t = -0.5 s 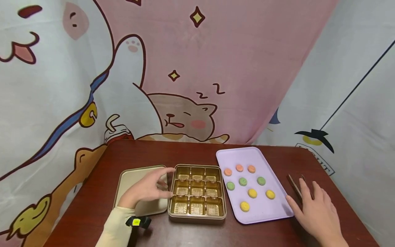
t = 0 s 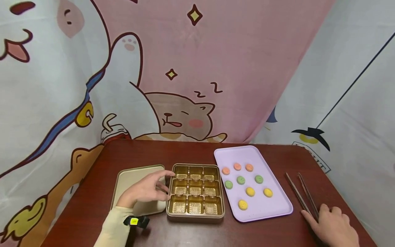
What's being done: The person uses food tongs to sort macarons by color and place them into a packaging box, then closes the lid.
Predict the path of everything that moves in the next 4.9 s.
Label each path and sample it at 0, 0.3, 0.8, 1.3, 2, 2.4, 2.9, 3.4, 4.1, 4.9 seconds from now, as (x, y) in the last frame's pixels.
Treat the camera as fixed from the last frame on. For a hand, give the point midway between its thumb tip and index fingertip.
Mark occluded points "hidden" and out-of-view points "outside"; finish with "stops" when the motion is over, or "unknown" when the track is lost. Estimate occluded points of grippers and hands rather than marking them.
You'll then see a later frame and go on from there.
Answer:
metal food tongs: (309, 202) (308, 201) (309, 197) (295, 192) (280, 195) (280, 195) (279, 195) (276, 193) (243, 192) (206, 210)
green macaron: (259, 179) (259, 179) (259, 179) (259, 179) (259, 179) (258, 179) (258, 178) (253, 172) (221, 173) (185, 196)
right hand: (317, 218) (320, 218) (325, 212) (309, 203) (293, 205) (290, 203) (289, 203) (285, 199) (255, 198) (223, 213)

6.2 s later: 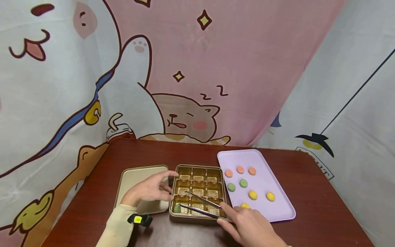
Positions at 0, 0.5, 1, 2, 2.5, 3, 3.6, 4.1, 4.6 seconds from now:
metal food tongs: (209, 208) (221, 204) (244, 195) (262, 195) (263, 196) (264, 196) (264, 196) (263, 193) (260, 189)
green macaron: (243, 183) (243, 183) (243, 183) (243, 183) (243, 183) (244, 182) (244, 182) (243, 177) (238, 171)
right hand: (223, 215) (235, 212) (257, 203) (275, 205) (275, 205) (273, 206) (274, 206) (273, 203) (269, 199)

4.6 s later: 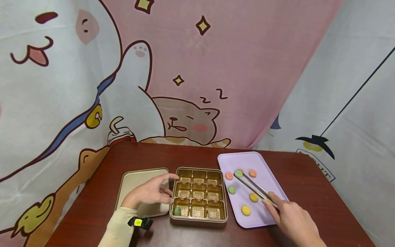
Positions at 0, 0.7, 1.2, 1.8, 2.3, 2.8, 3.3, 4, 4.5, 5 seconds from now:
metal food tongs: (260, 191) (243, 193) (224, 196) (211, 197) (211, 195) (215, 195) (221, 193) (241, 191) (255, 191) (260, 199)
green macaron: (238, 174) (220, 176) (200, 181) (185, 188) (184, 195) stops
right hand: (270, 201) (253, 204) (234, 202) (221, 205) (222, 204) (225, 203) (233, 201) (254, 202) (269, 203) (273, 211)

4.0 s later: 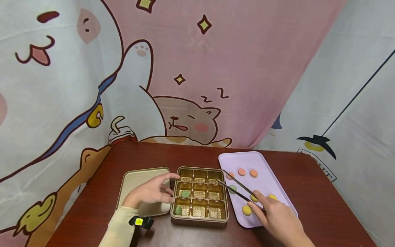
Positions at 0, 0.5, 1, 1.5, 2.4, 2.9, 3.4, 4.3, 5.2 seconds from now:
metal food tongs: (243, 191) (257, 191) (261, 199) (259, 203) (255, 201) (255, 201) (256, 198) (245, 188) (218, 184)
green macaron: (232, 189) (232, 189) (232, 189) (232, 189) (232, 188) (233, 187) (233, 184) (222, 173) (195, 172)
right hand: (255, 201) (270, 203) (274, 210) (272, 213) (266, 210) (266, 211) (265, 206) (255, 197) (231, 191)

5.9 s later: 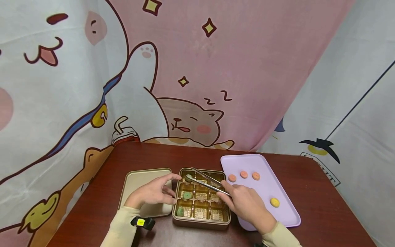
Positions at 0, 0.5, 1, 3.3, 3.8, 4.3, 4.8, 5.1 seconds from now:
metal food tongs: (213, 184) (215, 185) (224, 184) (252, 190) (252, 191) (252, 191) (253, 188) (254, 185)
pink macaron: (232, 178) (232, 178) (232, 178) (232, 178) (233, 177) (232, 177) (233, 172) (233, 169)
right hand: (226, 192) (227, 193) (236, 190) (261, 199) (261, 201) (261, 201) (262, 196) (263, 194)

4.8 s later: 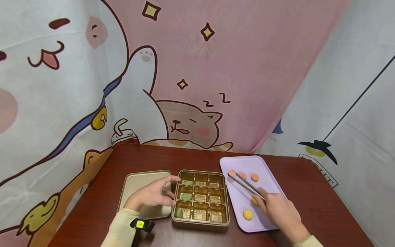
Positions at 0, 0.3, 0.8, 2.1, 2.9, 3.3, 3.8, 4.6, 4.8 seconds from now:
metal food tongs: (252, 189) (252, 186) (248, 187) (227, 213) (226, 213) (230, 204) (238, 196) (251, 190) (254, 188)
pink macaron: (232, 174) (232, 170) (226, 171) (202, 204) (199, 215) stops
right hand: (260, 197) (261, 195) (258, 197) (241, 223) (240, 220) (245, 214) (250, 206) (261, 199) (264, 196)

